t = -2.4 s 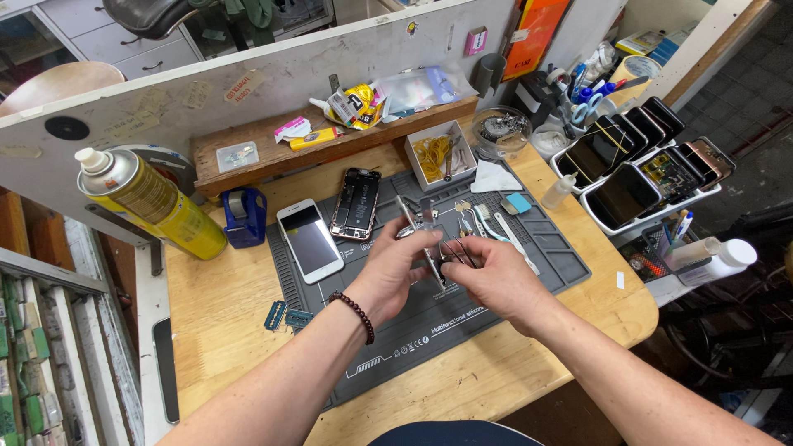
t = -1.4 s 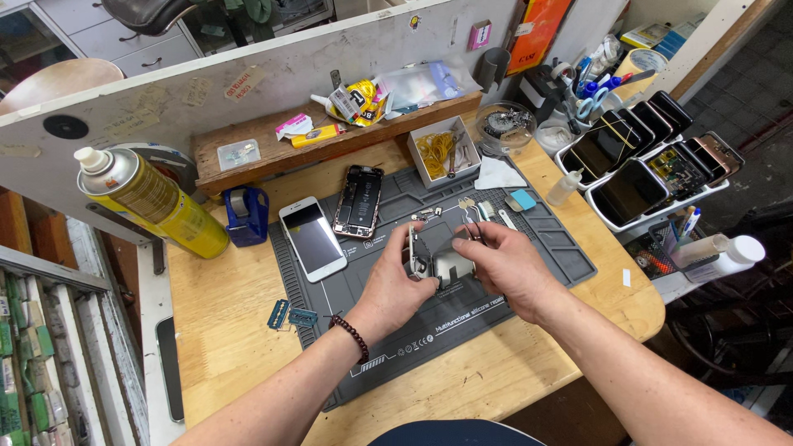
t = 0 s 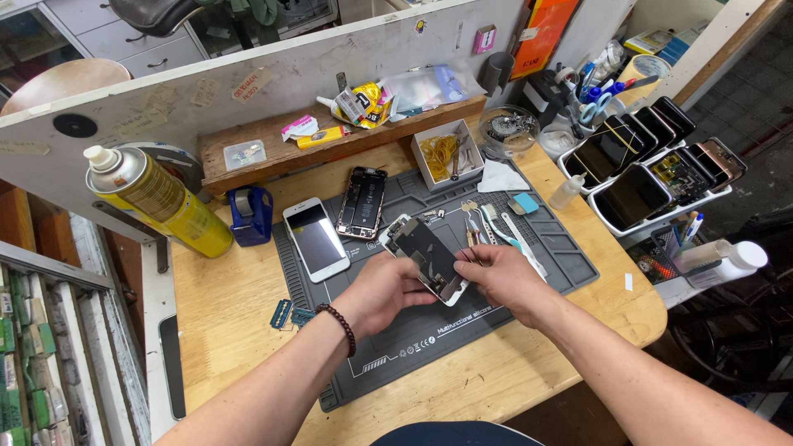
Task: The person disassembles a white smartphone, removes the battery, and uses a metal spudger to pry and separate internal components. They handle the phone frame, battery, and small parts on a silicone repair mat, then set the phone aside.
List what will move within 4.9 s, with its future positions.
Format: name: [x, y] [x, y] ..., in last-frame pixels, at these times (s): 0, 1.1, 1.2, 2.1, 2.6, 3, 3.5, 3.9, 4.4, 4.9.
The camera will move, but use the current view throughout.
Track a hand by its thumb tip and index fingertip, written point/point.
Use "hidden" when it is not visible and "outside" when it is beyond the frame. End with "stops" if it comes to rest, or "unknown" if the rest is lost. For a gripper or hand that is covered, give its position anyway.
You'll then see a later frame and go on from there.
white phone screen assembly: [424, 258] [441, 273] [442, 275] [445, 292] [437, 270] [430, 272] stops
black tweezers: [475, 259] hidden hidden [459, 234] [450, 258] [447, 262] [441, 259] [440, 254] [438, 251] [468, 246]
left hand: [419, 270]/[429, 262] [433, 256]/[431, 252] [436, 260]/[434, 252] [454, 278]/[422, 239] [442, 300]/[419, 243] [434, 294]/[409, 264] [433, 290]/[406, 261] [430, 294]/[407, 262] [429, 297]/[408, 271] [430, 303]/[399, 283]
right hand: [460, 267]/[455, 264] [449, 249]/[448, 238] [448, 241]/[447, 223] [447, 243]/[449, 231] [446, 262]/[445, 254] [446, 267]/[443, 261] [441, 265]/[438, 258] [436, 261]/[435, 253] [435, 258]/[434, 250] [452, 257]/[458, 255]

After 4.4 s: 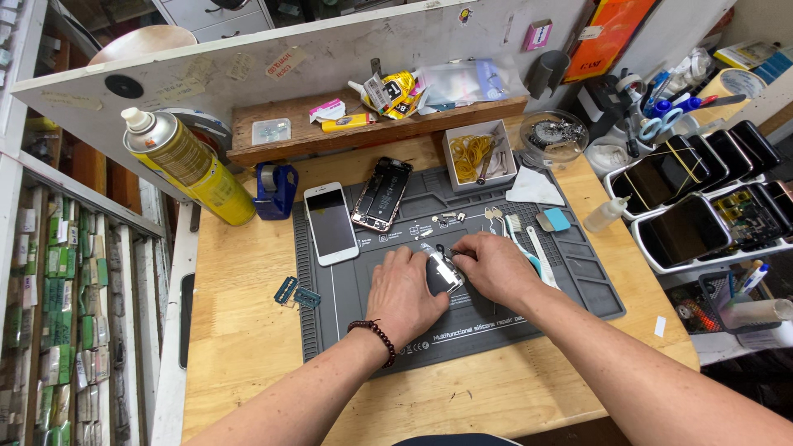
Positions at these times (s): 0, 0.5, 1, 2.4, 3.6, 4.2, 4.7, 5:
white phone screen assembly: [440, 274] [438, 275] [443, 273] [479, 239] stops
open phone body with battery: [383, 193] [383, 193] [383, 193] [386, 196] [407, 231] [412, 229] [376, 226] [380, 220]
black tweezers: [458, 253] [490, 253] hidden hidden [453, 310] [453, 310] [432, 293] [434, 293]
white and teal toothbrush: [522, 245] [522, 245] [516, 235] [569, 265] stops
bunch of small screwdrivers and pry tools: [497, 225] [497, 225] [494, 259] [544, 254] stops
left hand: [441, 298]/[425, 268] [441, 304]/[414, 279] [439, 293]/[414, 268] [385, 198]/[359, 189] [426, 211]/[434, 208] [423, 193]/[432, 201] [386, 210]/[386, 200] [392, 206]/[392, 192]
right hand: [455, 260]/[456, 251] [472, 261]/[480, 261] [495, 280]/[508, 257] [437, 281]/[436, 270] [443, 242]/[440, 241] [460, 229]/[446, 230] [442, 307]/[449, 293] [444, 306]/[450, 291]

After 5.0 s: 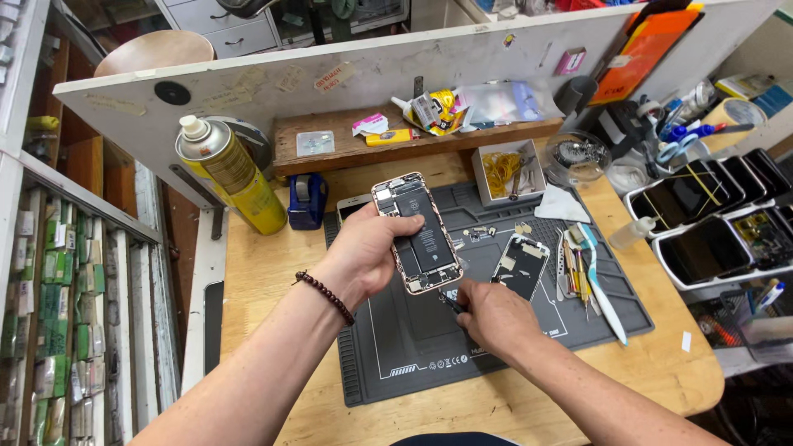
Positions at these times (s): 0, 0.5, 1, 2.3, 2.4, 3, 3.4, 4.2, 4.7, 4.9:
open phone body with battery: [418, 233] [432, 232] [431, 230] [427, 236] [429, 242] [435, 242] [446, 239] [430, 245] [430, 251] [438, 245]
black tweezers: [455, 305] [455, 306] [455, 306] [473, 321] stops
left hand: [418, 218]/[418, 204] [431, 219]/[429, 203] [433, 218]/[430, 204] [415, 243]/[425, 215] [418, 246]/[429, 218] [411, 222]/[407, 226] [400, 223]/[401, 233] [402, 225]/[397, 232] [404, 231]/[401, 237] [378, 217]/[380, 228]
right hand: [462, 318]/[467, 303] [460, 323]/[464, 305] [462, 322]/[466, 307] [475, 244]/[456, 260] [462, 243]/[444, 249] [454, 251]/[444, 249] [464, 248]/[457, 251] [449, 252]/[443, 258] [449, 259]/[441, 261] [457, 254]/[449, 258]

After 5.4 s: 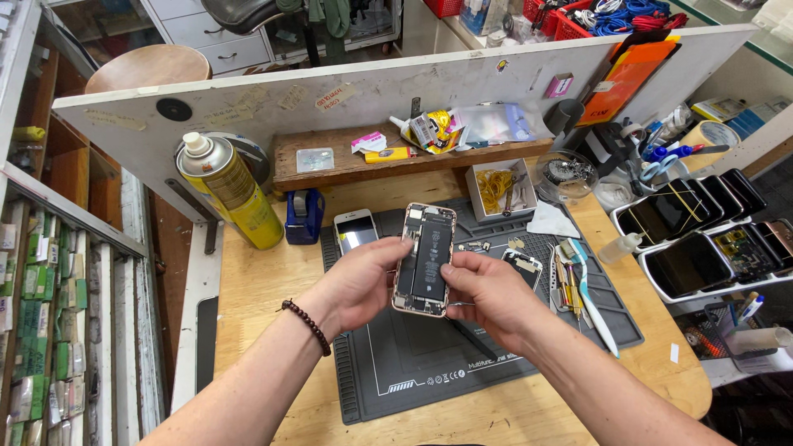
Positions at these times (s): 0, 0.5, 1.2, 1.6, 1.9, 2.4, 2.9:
open phone body with battery: [424, 260] [399, 265] [402, 268] [401, 270] [404, 271] [403, 275] [415, 260]
white and teal toothbrush: [591, 297] [591, 297] [574, 253] [581, 250] [592, 248] [592, 250] hidden
bunch of small screwdrivers and pry tools: [566, 285] [566, 285] [562, 274] [556, 276] [552, 275] [549, 276] [557, 287]
left hand: [409, 240]/[425, 246] [397, 254]/[403, 249] [401, 255]/[407, 252] [403, 257]/[408, 255] [405, 258]/[411, 256] [404, 262]/[410, 260] [413, 248]/[421, 239]
right hand: [443, 267]/[434, 268] [500, 284]/[499, 284] [561, 292]/[564, 271] [565, 282]/[560, 274] [560, 277]/[567, 275] [558, 278]/[560, 278] [557, 206]/[546, 212]

